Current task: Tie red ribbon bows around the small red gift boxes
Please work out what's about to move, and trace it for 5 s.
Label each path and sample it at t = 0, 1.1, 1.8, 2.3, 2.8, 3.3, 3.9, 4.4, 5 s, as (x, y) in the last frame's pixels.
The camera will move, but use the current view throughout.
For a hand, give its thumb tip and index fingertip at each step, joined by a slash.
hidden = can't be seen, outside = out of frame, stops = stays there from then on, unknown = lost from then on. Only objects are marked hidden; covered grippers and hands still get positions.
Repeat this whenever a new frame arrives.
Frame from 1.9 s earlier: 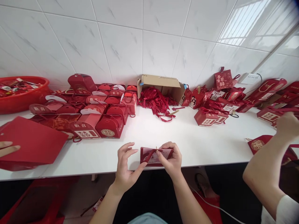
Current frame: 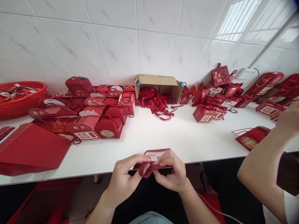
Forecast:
red gift box with pink front: (154, 158) (148, 158) (149, 166) (157, 155) (201, 111) (202, 109) stops
short red handle strap: (145, 169) (148, 176) (147, 166) (152, 148) hidden hidden hidden hidden hidden
tan handle strap: (172, 110) (172, 110) (172, 110) (172, 110) (172, 110) (172, 110) (176, 111) (173, 148) (152, 161)
left hand: (147, 165)/(153, 162) (147, 169)/(152, 170) (146, 162)/(145, 151) (147, 155)/(138, 139) (146, 159)/(145, 146) (145, 159)/(145, 146) (145, 160)/(146, 147) (142, 146)/(145, 138) (147, 156)/(151, 159)
right hand: (156, 169)/(161, 168) (157, 168)/(152, 164) (157, 163)/(153, 164) (167, 158)/(166, 147) (201, 115)/(206, 116) (175, 107)/(176, 105) (198, 116)/(197, 113) (169, 134)/(169, 138) (155, 163)/(152, 168)

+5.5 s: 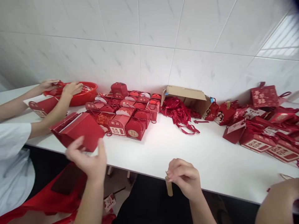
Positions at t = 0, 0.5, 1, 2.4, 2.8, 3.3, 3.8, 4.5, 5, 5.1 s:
tan handle strap: (169, 187) (168, 192) (171, 192) (164, 161) (154, 159) (154, 162) (160, 167) (161, 177) (162, 188) (161, 187)
plain red wedge-shaped gift box: (84, 131) (86, 132) (111, 148) (164, 162) (172, 163) (173, 168) (175, 171) (176, 172) (173, 169) (172, 171)
left hand: (104, 141)/(87, 138) (80, 131)/(66, 131) (102, 146)/(86, 141) (162, 165)/(155, 152) (149, 160)/(150, 163) (156, 159)/(145, 150) (159, 165)/(166, 162) (165, 172)/(169, 172) (165, 184)/(169, 178) (164, 182)/(167, 176)
right hand: (169, 176)/(168, 180) (171, 182)/(171, 186) (177, 185)/(176, 190) (166, 157)/(172, 157) (174, 161)/(180, 162) (171, 176)/(179, 178) (172, 182)/(180, 182) (171, 185)/(180, 183) (171, 185)/(181, 187) (171, 184)/(178, 182)

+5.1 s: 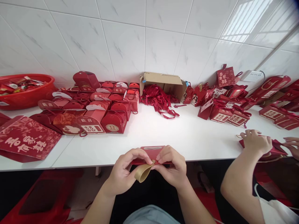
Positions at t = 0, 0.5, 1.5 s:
tan handle strap: (143, 172) (143, 172) (144, 163)
left hand: (146, 167)/(148, 161) (143, 165)/(145, 158) (149, 160)/(144, 152)
right hand: (151, 167)/(157, 163) (150, 167)/(150, 157) (153, 160)/(152, 160)

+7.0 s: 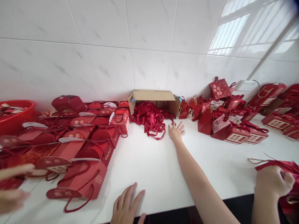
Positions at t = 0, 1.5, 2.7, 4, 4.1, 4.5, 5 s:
small red box with cord handles: (82, 180) (123, 190) (124, 189) (126, 194) (126, 194) (126, 195) (114, 210)
red satin ribbon: hidden (164, 161) (154, 181) (152, 181) (151, 182) (147, 183) (116, 182)
left hand: (138, 209)/(144, 192) (107, 206)/(96, 178) (125, 171)/(128, 173) (131, 180)/(137, 177) (131, 180)/(136, 178) (128, 183)/(133, 185) (104, 186)/(109, 177)
right hand: (169, 125)/(174, 122) (173, 167)/(171, 173) (158, 177)/(160, 191) (153, 177)/(155, 191) (153, 177)/(155, 192) (147, 177)/(149, 192) (120, 180)/(117, 175)

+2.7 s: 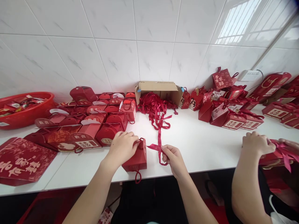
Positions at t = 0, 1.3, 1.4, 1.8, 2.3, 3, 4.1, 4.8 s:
small red box with cord handles: (135, 156) (138, 157) (138, 157) (138, 158) (132, 160) (141, 156) (141, 160) (141, 160)
red satin ribbon: (158, 149) (157, 149) (156, 149) (153, 150) (133, 142) (157, 147) (135, 153) (135, 153)
left hand: (136, 142)/(138, 145) (141, 147)/(145, 146) (141, 147)/(145, 147) (140, 149)/(143, 151) (125, 144)/(128, 139) (130, 151)/(125, 143) (128, 152)/(125, 149) (129, 153)/(125, 150)
right hand: (162, 145)/(163, 156) (158, 146)/(160, 156) (158, 146)/(159, 156) (153, 146)/(155, 156) (136, 142)/(133, 140) (155, 135)/(154, 139) (140, 151)/(139, 156) (139, 151)/(138, 156)

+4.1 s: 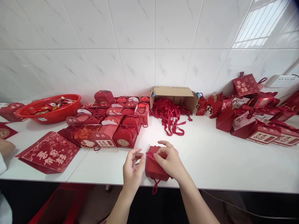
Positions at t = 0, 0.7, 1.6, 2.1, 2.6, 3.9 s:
red satin ribbon: (151, 157) (151, 156) (152, 153) (146, 154) (160, 154) (156, 153)
left hand: (145, 155)/(141, 151) (145, 156)/(141, 152) (148, 151)/(149, 153) (125, 161)/(122, 166) (148, 150)/(148, 155) unknown
right hand: (156, 155)/(155, 161) (155, 155)/(154, 160) (155, 155)/(157, 160) (181, 148)/(177, 145) (172, 161)/(172, 159) (168, 154)/(173, 166)

